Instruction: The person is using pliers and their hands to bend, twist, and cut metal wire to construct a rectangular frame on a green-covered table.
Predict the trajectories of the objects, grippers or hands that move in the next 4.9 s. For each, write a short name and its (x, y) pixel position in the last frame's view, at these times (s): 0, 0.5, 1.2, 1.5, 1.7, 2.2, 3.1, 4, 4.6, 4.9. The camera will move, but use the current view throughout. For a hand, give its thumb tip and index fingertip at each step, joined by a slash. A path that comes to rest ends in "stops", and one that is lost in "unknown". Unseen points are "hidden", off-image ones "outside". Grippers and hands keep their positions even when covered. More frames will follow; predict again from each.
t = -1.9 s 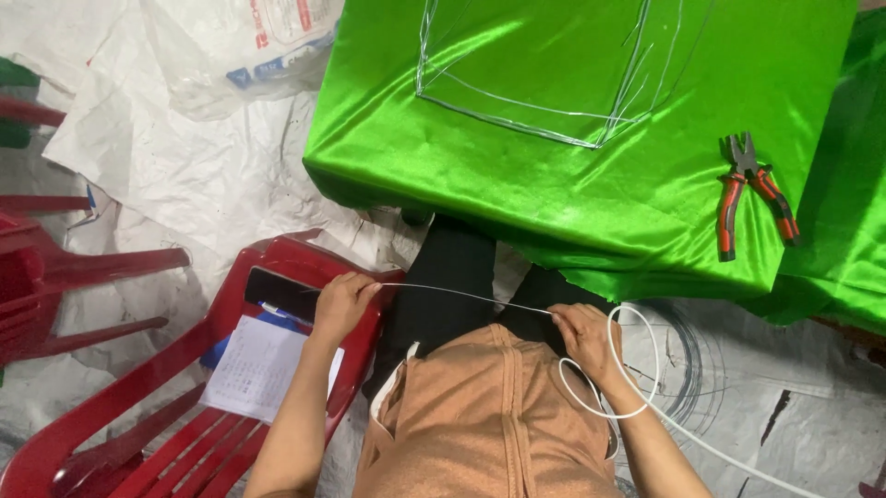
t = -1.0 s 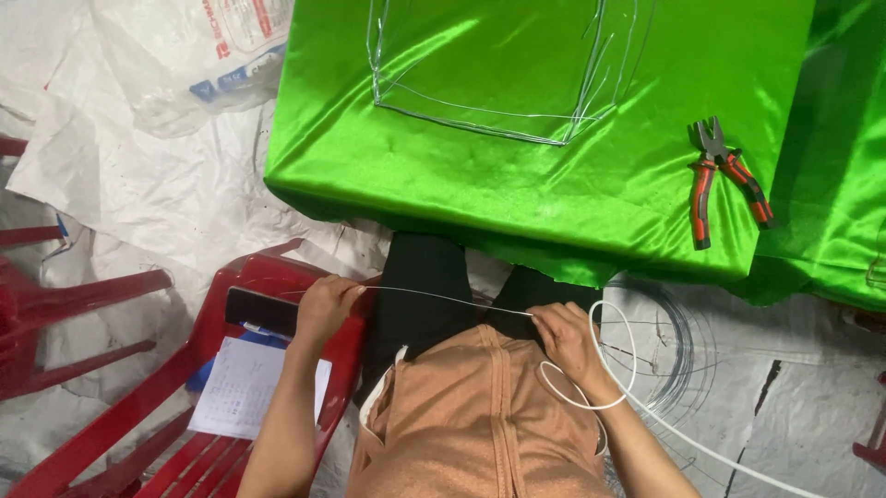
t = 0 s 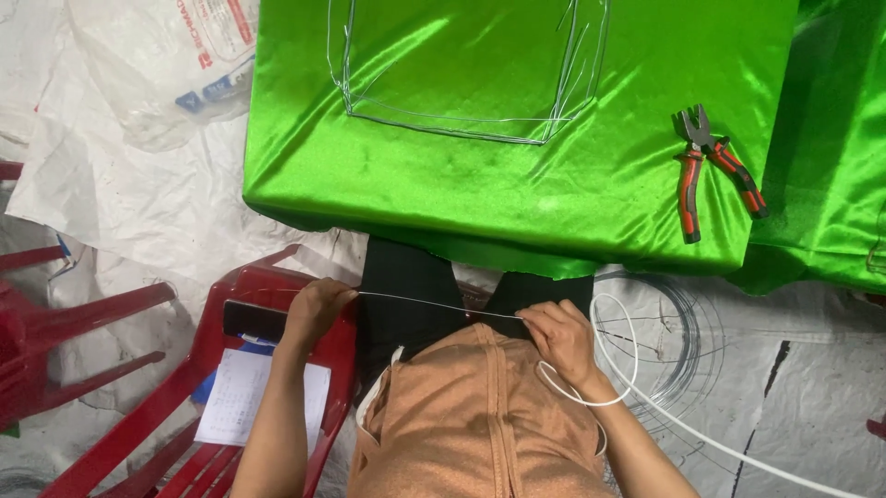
long thin metal wire: (446, 306) (446, 302) (451, 290) (490, 272) (489, 268) (492, 218) (467, 227) (412, 271) (517, 240) (498, 234)
left hand: (356, 294)/(352, 296) (328, 304)/(324, 307) (351, 287)/(339, 295) (396, 265)/(387, 266) (410, 259)/(406, 256) (389, 232)/(399, 227) (273, 203)/(236, 177) (357, 204)/(361, 193) (431, 179)/(420, 169) (444, 186)/(433, 179)
right hand: (525, 320)/(518, 317) (550, 316)/(543, 307) (538, 309)/(538, 309) (560, 300)/(549, 282) (559, 288)/(542, 272) (567, 224)/(550, 224) (505, 248)/(495, 243) (434, 289)/(420, 286) (535, 257)/(528, 252) (515, 252)/(499, 249)

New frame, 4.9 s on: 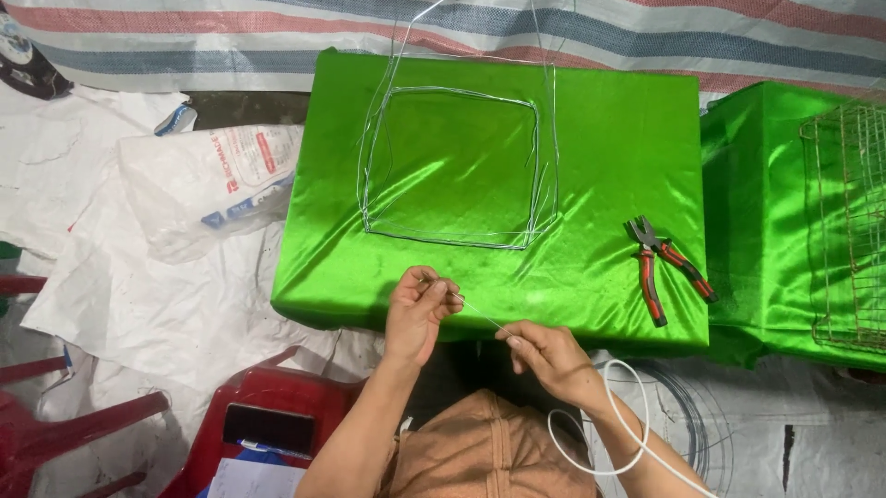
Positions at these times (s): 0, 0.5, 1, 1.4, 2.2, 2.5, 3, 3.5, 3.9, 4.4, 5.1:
long thin metal wire: (494, 324) (531, 314) (543, 311) (554, 300) (581, 249) (569, 230) (572, 228) (573, 230) (562, 221) (553, 225) (546, 222)
left hand: (447, 285)/(438, 280) (468, 292)/(461, 290) (484, 291)/(488, 287) (487, 302)/(498, 299) (528, 260)/(529, 243) (524, 239)/(532, 228) (514, 250)/(513, 251) (516, 259)/(512, 263) (511, 256)/(510, 264) (506, 256)/(499, 266) (508, 262)/(503, 264)
right hand: (510, 339)/(497, 337) (543, 326)/(534, 318) (557, 322)/(550, 315) (571, 305)/(567, 303) (585, 248)/(584, 244) (571, 226)/(573, 231) (576, 228)/(583, 230) (580, 228)/(585, 230) (562, 230)/(565, 232) (548, 235)/(553, 238) (552, 239)/(550, 228)

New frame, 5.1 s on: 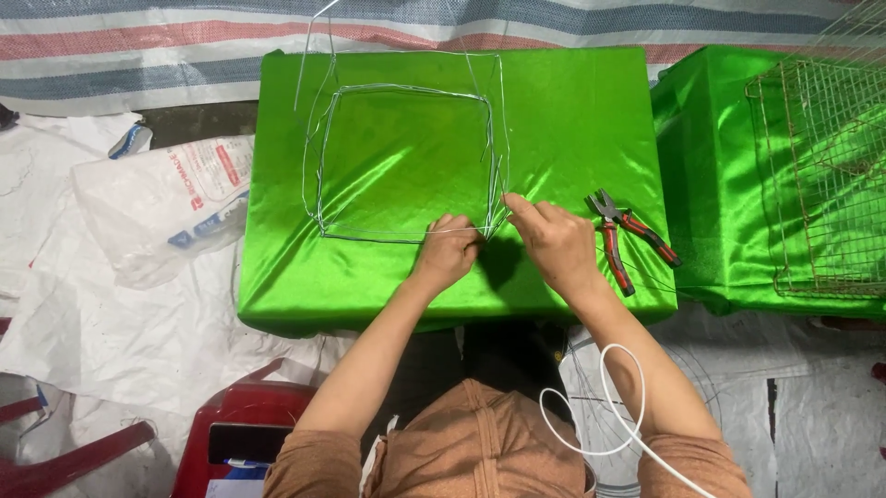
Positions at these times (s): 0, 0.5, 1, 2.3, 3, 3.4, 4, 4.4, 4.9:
long thin metal wire: (507, 202) (505, 210) (506, 219) (509, 210) (446, 254) (387, 239) (382, 235) (378, 230) (390, 238)
rectangular wire frame: (407, 158) (407, 160) (408, 160) (412, 156) (410, 158) (442, 152) stops
left hand: (477, 247)/(472, 250) (482, 243)/(474, 250) (491, 242)/(481, 248) (478, 241)/(481, 247) (331, 220)/(333, 210) (390, 231)/(396, 226) (388, 240)/(394, 232) (396, 239)/(398, 233) (396, 245)/(400, 239)
right hand: (512, 217)/(508, 206) (504, 226)/(506, 215) (511, 226)/(517, 229) (510, 215)/(518, 227) (450, 249)/(458, 263) (388, 232)/(401, 253) (377, 231)/(389, 239) (385, 226)/(385, 230) (381, 237)/(394, 249)

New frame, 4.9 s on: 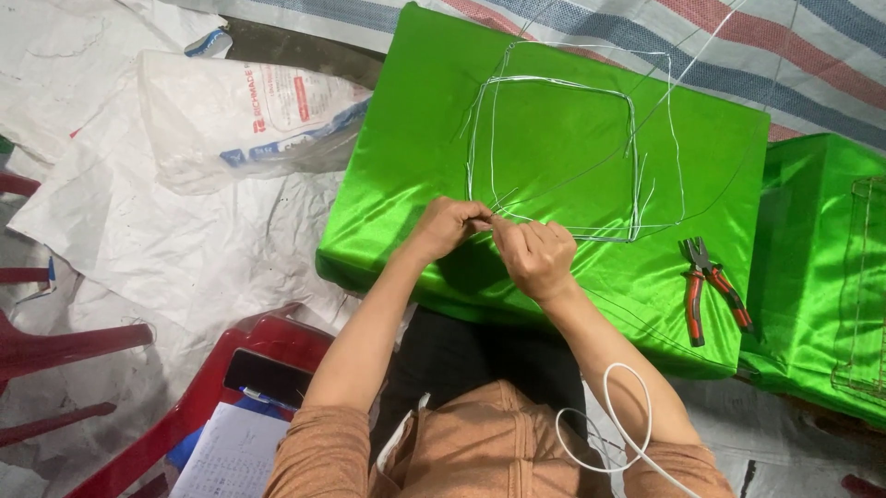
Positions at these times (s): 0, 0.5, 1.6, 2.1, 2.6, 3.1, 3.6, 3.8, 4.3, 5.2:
long thin metal wire: (496, 221) (509, 232) (533, 357) (580, 311) (570, 334) (556, 323) (577, 345) (569, 306) (554, 200) (536, 199)
left hand: (489, 229)/(495, 225) (484, 241)/(498, 221) (505, 342)/(504, 339) (530, 293)/(526, 290) (532, 291)/(515, 285) (534, 304)/(516, 284) (492, 265)/(475, 260) (493, 194)/(489, 175) (548, 176)/(552, 146) (520, 101)/(529, 81)
right hand: (500, 218)/(508, 234) (522, 233)/(522, 246) (536, 364)/(546, 370) (589, 320)/(586, 323) (567, 350)/(580, 351) (563, 334)/(549, 324) (607, 381)/(579, 374) (594, 356)/(568, 337) (559, 230)/(543, 214) (542, 221)/(531, 211)

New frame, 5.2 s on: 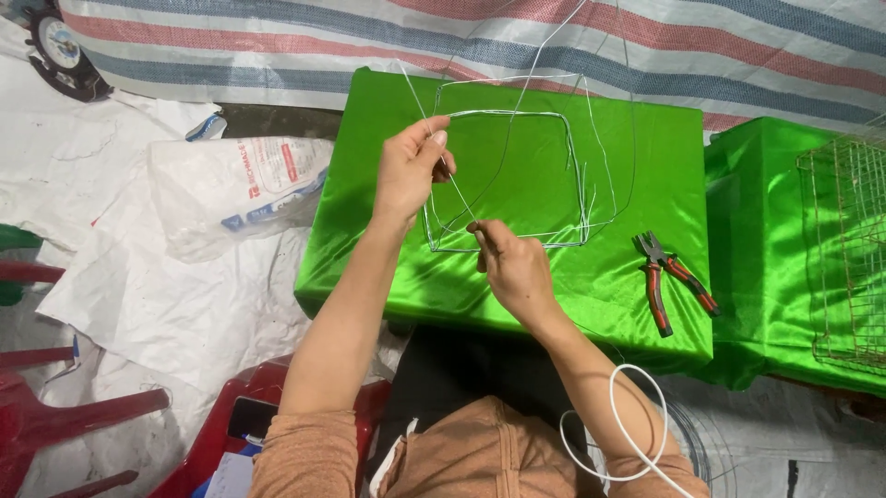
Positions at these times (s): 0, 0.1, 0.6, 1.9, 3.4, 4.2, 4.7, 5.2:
long thin metal wire: (472, 219) (478, 213) (484, 219) (457, 218) (454, 204) (500, 220) (528, 215) (528, 208)
left hand: (440, 137)/(447, 120) (445, 146)/(447, 123) (463, 194)/(476, 194) (437, 215)/(446, 209) (443, 232)/(452, 230) (450, 204)/(453, 175) (462, 197)/(472, 189) (435, 187)/(448, 185)
right hand: (480, 237)/(470, 230) (484, 231)/(474, 226) (489, 243)/(485, 231) (476, 232)/(467, 228) (453, 217)/(452, 210) (532, 234)/(522, 225) (577, 233)/(569, 226) (605, 246)/(602, 237)

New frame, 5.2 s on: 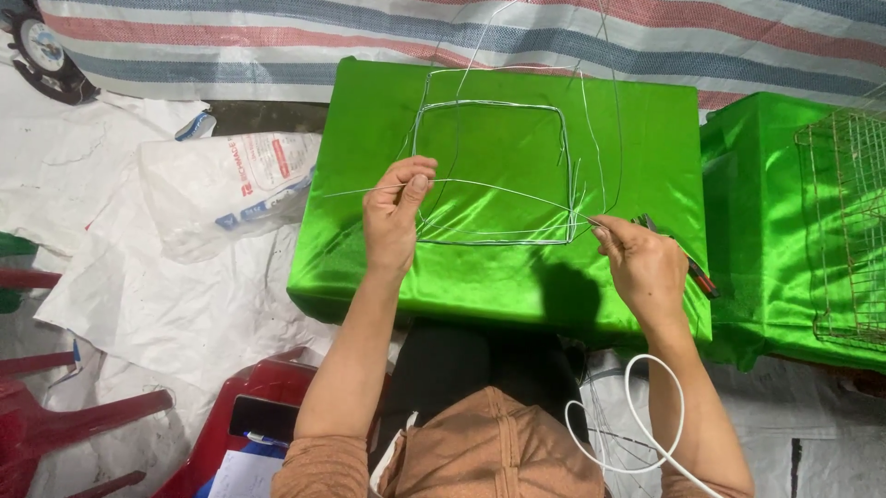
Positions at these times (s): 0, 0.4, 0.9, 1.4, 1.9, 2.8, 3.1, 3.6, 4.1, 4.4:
long thin metal wire: (519, 194) (486, 204) (445, 183) (440, 186) (442, 186) stops
rectangular wire frame: (496, 166) (496, 166) (496, 166) (496, 166) (496, 166) (487, 168) (485, 167) (488, 166) (472, 163) (467, 164)
left hand: (422, 175)/(436, 172) (420, 180)/(437, 176) (430, 178)/(450, 182) (433, 178)/(450, 182) (435, 179)/(450, 182) (442, 181)/(451, 192) (434, 190)/(419, 181) (439, 190)/(438, 177) (436, 194)/(448, 186) (438, 196)/(433, 170)
right hand: (600, 230)/(596, 221) (509, 215)/(497, 206) (457, 193)/(447, 178) (451, 194)/(442, 178) (459, 189)/(451, 178) (459, 189)/(456, 186) (454, 191)/(453, 192) (458, 187)/(453, 188) (455, 187)/(448, 190) (454, 188)/(444, 190)

